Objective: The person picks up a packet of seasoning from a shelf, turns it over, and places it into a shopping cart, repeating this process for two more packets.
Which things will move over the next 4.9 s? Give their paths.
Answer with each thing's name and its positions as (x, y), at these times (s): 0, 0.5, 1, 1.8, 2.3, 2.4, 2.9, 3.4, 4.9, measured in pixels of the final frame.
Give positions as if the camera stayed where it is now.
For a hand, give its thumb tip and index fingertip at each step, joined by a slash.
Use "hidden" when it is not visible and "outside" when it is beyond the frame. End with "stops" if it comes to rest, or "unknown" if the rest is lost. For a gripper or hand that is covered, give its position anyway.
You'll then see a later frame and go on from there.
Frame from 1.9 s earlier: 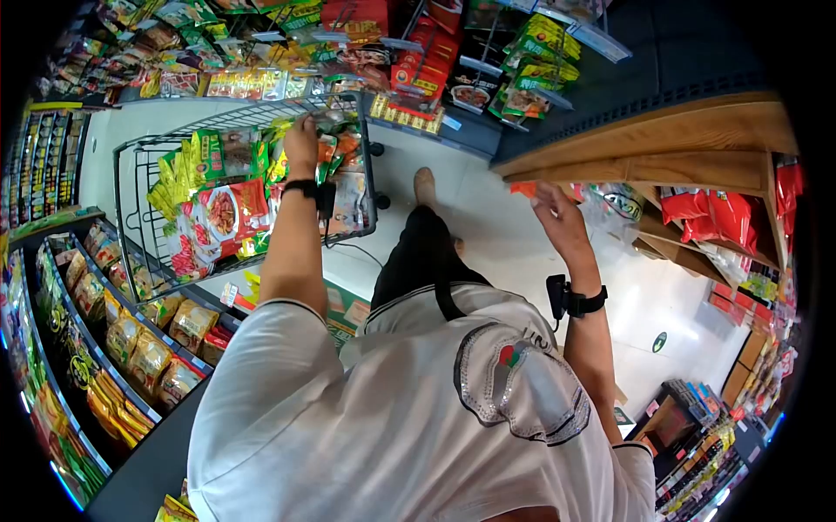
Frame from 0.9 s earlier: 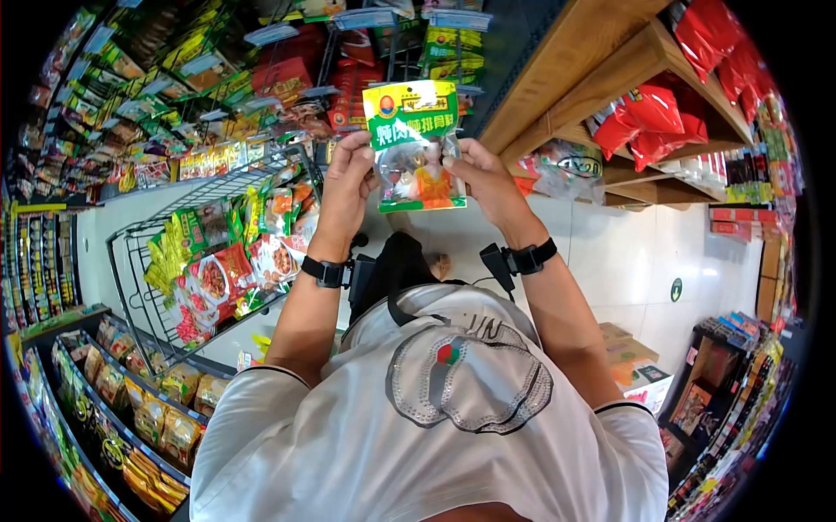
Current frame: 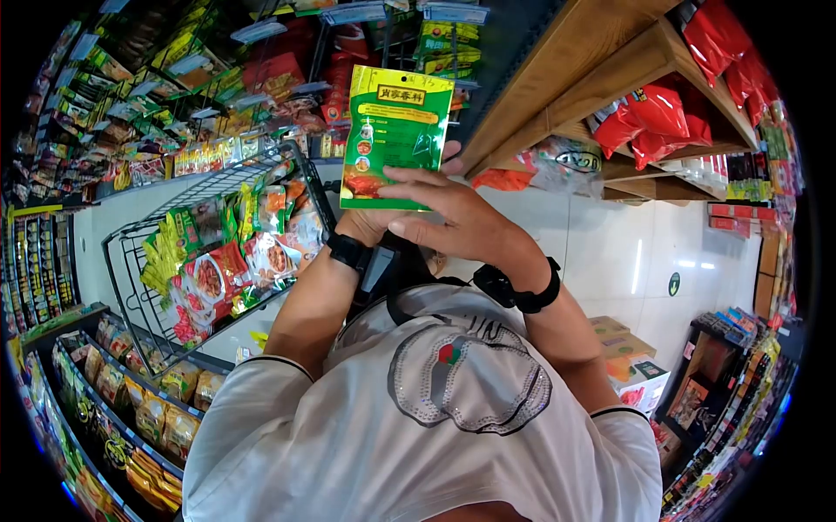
green and yellow stew seasoning packet: (396, 140) (415, 155) (426, 121) (443, 91) (444, 77) (443, 76) (442, 79) (450, 87) (444, 99)
left hand: (387, 134)/(434, 129) (394, 145)/(398, 149) (416, 114)/(417, 110) (432, 92)/(432, 90) (435, 88)/(436, 86) (434, 83)/(437, 80) (435, 88)/(422, 78) (439, 72)/(422, 62) (289, 208)/(263, 212)
right hand: (401, 230)/(387, 193) (434, 170)/(437, 156) (460, 150)/(468, 137) (450, 83)/(455, 67) (432, 74)/(443, 70) (430, 71)/(441, 66) (433, 82)/(448, 65) (454, 131)/(460, 112) (432, 207)/(431, 190)

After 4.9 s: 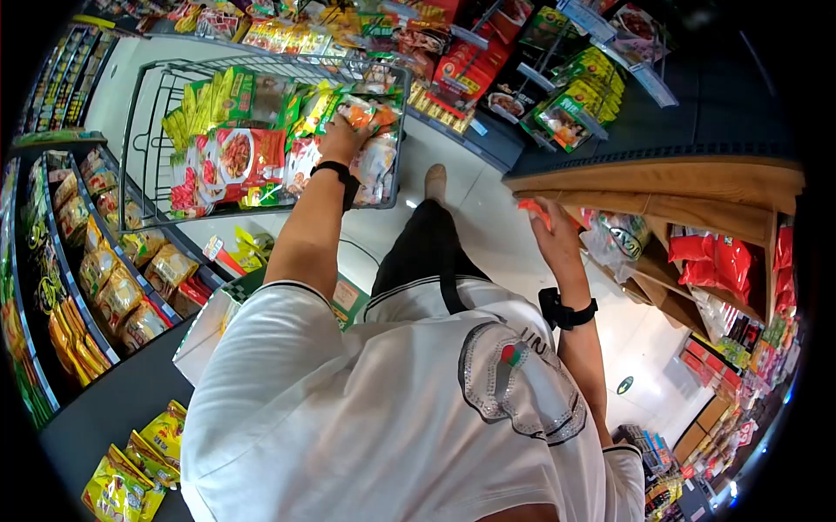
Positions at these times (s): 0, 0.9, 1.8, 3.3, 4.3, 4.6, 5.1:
green and yellow stew seasoning packet: (366, 117) (282, 131) (597, 162) (541, 164) (571, 127) (582, 119) (578, 112)
left hand: (371, 129)/(338, 119) (279, 157)/(283, 157) (568, 163)/(567, 141) (538, 153)/(538, 150) (566, 117)/(567, 112) stops
right hand: (535, 216)/(538, 200) (515, 195)/(511, 182) (611, 185)/(594, 166) (563, 192)/(553, 184) (612, 144)/(618, 133) (606, 128)/(614, 117) (585, 120)/(593, 116)

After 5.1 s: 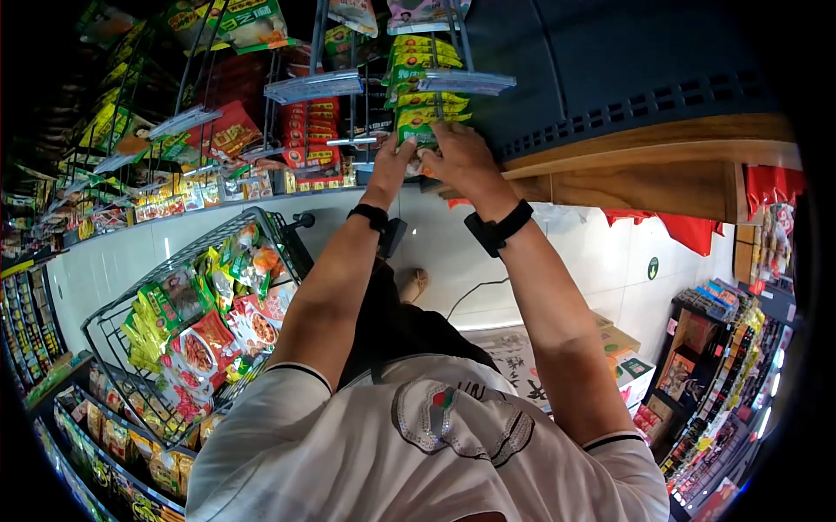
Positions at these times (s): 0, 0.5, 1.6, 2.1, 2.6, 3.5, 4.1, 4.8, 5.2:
left hand: (412, 140)/(413, 135) (413, 141)/(415, 134) (420, 125)/(422, 135) (420, 128)/(419, 137) (419, 125)/(424, 127) (343, 263)/(337, 253) (298, 389)/(303, 385) (254, 372)/(260, 368) (237, 365)/(244, 359)
right hand: (427, 151)/(435, 133) (422, 148)/(430, 123) (424, 150)/(438, 121) (426, 147)/(438, 125) (424, 148)/(435, 132) (419, 142)/(429, 106) (415, 136)/(427, 98) (425, 137)/(435, 102) (424, 143)/(434, 103)

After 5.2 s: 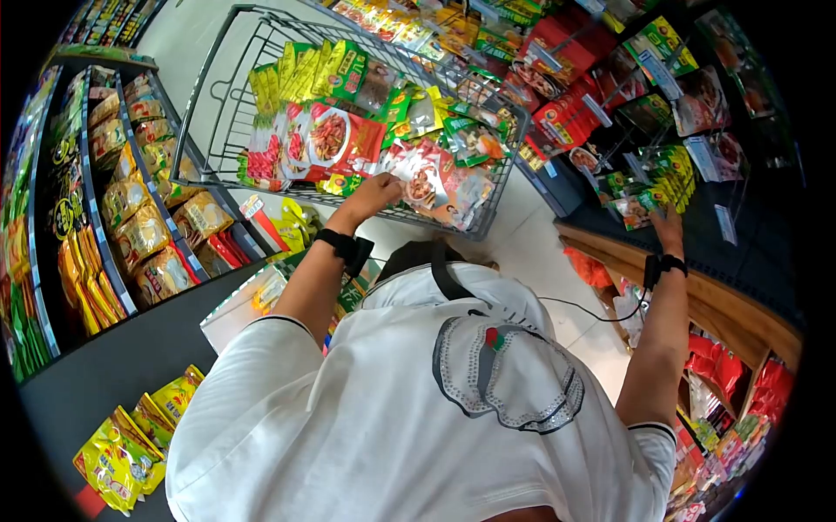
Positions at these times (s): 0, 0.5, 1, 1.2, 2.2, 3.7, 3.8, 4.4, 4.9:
left hand: (404, 184)/(402, 185) (365, 151)/(364, 151) (304, 143)/(293, 133) (306, 146)/(299, 144) (423, 181)/(413, 170) (412, 173)/(402, 168) (417, 175)/(410, 175) (410, 182)/(400, 180) (417, 185)/(409, 185)
right hand: (651, 212)/(670, 200) (640, 222)/(660, 213) (581, 225)/(602, 210) (562, 218)/(580, 201) (557, 237)/(574, 221) (553, 248)/(572, 234) (551, 249)/(570, 234) (543, 246)/(557, 234) (541, 242)/(554, 229)

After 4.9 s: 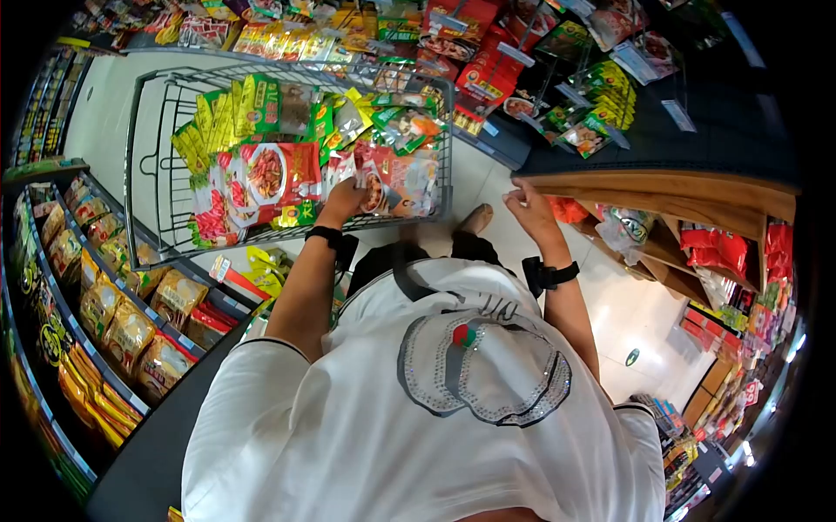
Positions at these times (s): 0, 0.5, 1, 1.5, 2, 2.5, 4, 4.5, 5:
green and yellow star anise packet: (281, 106) (281, 106) (281, 106) (281, 106) (284, 107) (287, 106) (529, 130) (539, 119) (532, 110)
left hand: (366, 189)/(359, 192) (356, 184)/(347, 173) (346, 164)/(333, 149) (265, 127)/(249, 131) (265, 127)/(263, 127) (262, 120)/(267, 124) (540, 105)/(536, 102) (544, 99)/(534, 103) (543, 91)/(561, 104)
right hand: (506, 198)/(514, 182) (499, 196)/(507, 179) (505, 194)/(512, 178) (511, 195)/(519, 181) (512, 194)/(519, 179) (513, 198)/(524, 182) (562, 134)/(553, 128) (572, 126)/(562, 113) (550, 146)/(549, 116)

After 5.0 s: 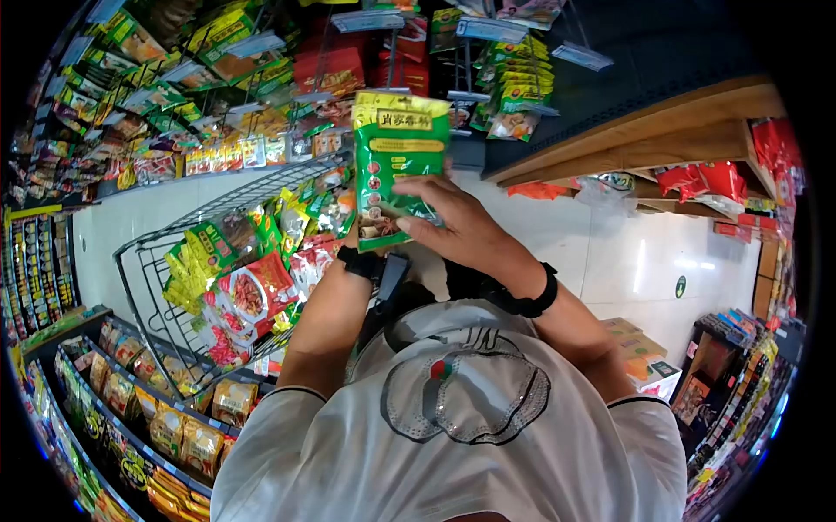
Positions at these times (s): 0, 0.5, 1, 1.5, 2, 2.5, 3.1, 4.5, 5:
green and yellow star anise packet: (400, 170) (438, 175) (440, 125) (467, 110) (477, 93) (472, 99) (462, 64) (422, 98) (422, 98)
left hand: (386, 156)/(425, 144) (410, 151)/(416, 151) (423, 115)/(418, 114) (440, 106)/(437, 103) (444, 92)/(443, 89) (443, 98)/(444, 94) (442, 74)/(438, 73) (270, 277)/(271, 278) (297, 234)/(297, 234)
right hand: (407, 223)/(401, 184) (462, 166)/(459, 160) (483, 116)/(488, 96) (489, 113)/(492, 94) (492, 120)/(497, 99) (487, 134)/(491, 115) (495, 151)/(495, 137) (400, 228)/(401, 223) (410, 233)/(410, 227)

